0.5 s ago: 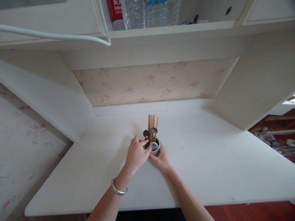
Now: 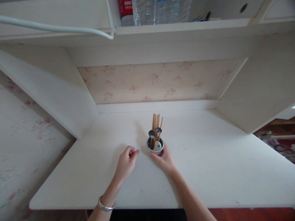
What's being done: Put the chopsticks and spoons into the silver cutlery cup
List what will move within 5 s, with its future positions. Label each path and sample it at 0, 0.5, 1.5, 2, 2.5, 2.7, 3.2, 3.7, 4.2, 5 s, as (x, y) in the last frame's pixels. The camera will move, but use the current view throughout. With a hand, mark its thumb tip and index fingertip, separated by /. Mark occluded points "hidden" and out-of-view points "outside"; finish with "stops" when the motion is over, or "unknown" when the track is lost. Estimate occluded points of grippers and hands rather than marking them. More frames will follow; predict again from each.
silver cutlery cup: (155, 147) (167, 139) (189, 124) (196, 128) stops
white ceramic spoon: (157, 147) (171, 138) (199, 121) (204, 126) stops
bunch of wooden chopsticks and metal spoons: (156, 128) (170, 121) (201, 107) (207, 113) (205, 112) stops
left hand: (138, 150)/(135, 156) (134, 167)/(128, 177) (135, 166)/(130, 175) stops

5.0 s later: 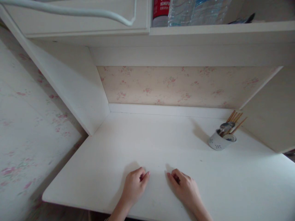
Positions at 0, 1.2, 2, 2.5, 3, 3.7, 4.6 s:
silver cutlery cup: (219, 141) (219, 141) (194, 158) (171, 173) (161, 186) (159, 183) (168, 191)
white ceramic spoon: (229, 138) (229, 138) (196, 150) (172, 159) (156, 159) (138, 160) (118, 138)
bunch of wooden chopsticks and metal spoons: (232, 123) (232, 123) (189, 136) (158, 146) (136, 163) (133, 161) (114, 136)
left hand: (148, 172)/(143, 182) (148, 173)/(143, 182) (149, 172)/(143, 182) (146, 157)/(149, 147) (137, 153)/(142, 155) (133, 149)/(137, 152) (115, 125)/(115, 127)
right hand: (169, 173)/(172, 180) (175, 171)/(176, 170) unknown

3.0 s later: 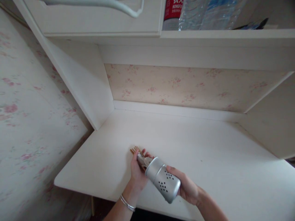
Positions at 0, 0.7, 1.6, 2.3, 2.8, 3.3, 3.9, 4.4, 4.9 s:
silver cutlery cup: (163, 179) (161, 177) (168, 185) (165, 181) (165, 181) (164, 181) (158, 157) (143, 120) (133, 116)
white ceramic spoon: (159, 155) (141, 155) (122, 134) hidden hidden (121, 123) stops
bunch of wooden chopsticks and metal spoons: (140, 157) (137, 156) (118, 132) (122, 128) stops
left hand: (140, 149)/(144, 151) (137, 145)/(140, 148) (119, 122)/(119, 123) (125, 116)/(122, 117) unknown
right hand: (166, 166)/(159, 175) (164, 164)/(156, 172) (174, 177)/(162, 179) (171, 175)/(160, 175) (171, 175)/(160, 175) (169, 175)/(159, 173) (160, 160)/(158, 152) (139, 124)/(145, 117) (132, 123)/(139, 114)

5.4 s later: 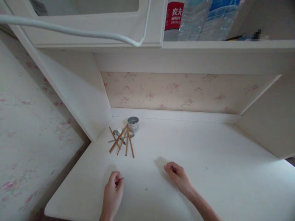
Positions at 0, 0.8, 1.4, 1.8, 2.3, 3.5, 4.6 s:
bunch of wooden chopsticks and metal spoons: (122, 139) (122, 139) (122, 139) (122, 139) (122, 139) (121, 139) (145, 167)
left hand: (123, 177)/(121, 180) (148, 177)/(141, 188) (148, 177)/(142, 188) (148, 178)/(143, 188) (149, 178)/(143, 188) (131, 135)/(127, 130) (153, 162)/(149, 152)
right hand: (165, 165)/(167, 171) (179, 184)/(182, 195) stops

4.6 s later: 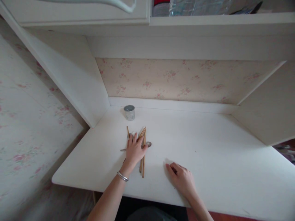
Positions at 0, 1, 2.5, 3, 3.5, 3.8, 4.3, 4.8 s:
silver cutlery cup: (130, 112) (129, 113) (171, 140) (170, 141) (170, 143) (170, 143) (170, 143) (167, 144)
wooden chopstick: hidden hidden hidden hidden (140, 140) (138, 136) (136, 128) (153, 118)
left hand: (146, 145)/(143, 137) (119, 158)/(119, 158) (139, 140)/(140, 142) (140, 139)/(140, 138) (140, 139)/(140, 140) (139, 133)/(140, 134) (136, 126)/(136, 126) (153, 117)/(152, 116)
right hand: (168, 165)/(170, 173) (132, 114)/(131, 113) (176, 150)/(184, 141) (166, 147)/(173, 138) (166, 150)/(173, 141) (166, 150)/(173, 141) (165, 150)/(173, 141) (164, 153)/(170, 141)

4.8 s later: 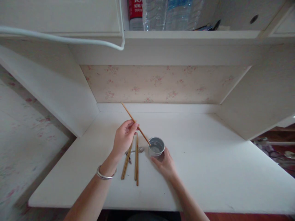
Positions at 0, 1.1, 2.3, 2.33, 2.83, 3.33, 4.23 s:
wooden chopstick: (136, 125) (155, 134) stops
wooden chopstick: hidden (129, 156) hidden hidden hidden (161, 133) (160, 137)
left hand: (137, 123)/(137, 122) (155, 148)/(150, 138) (158, 160)/(150, 150) (158, 160)/(151, 150) (159, 161)/(155, 152) unknown

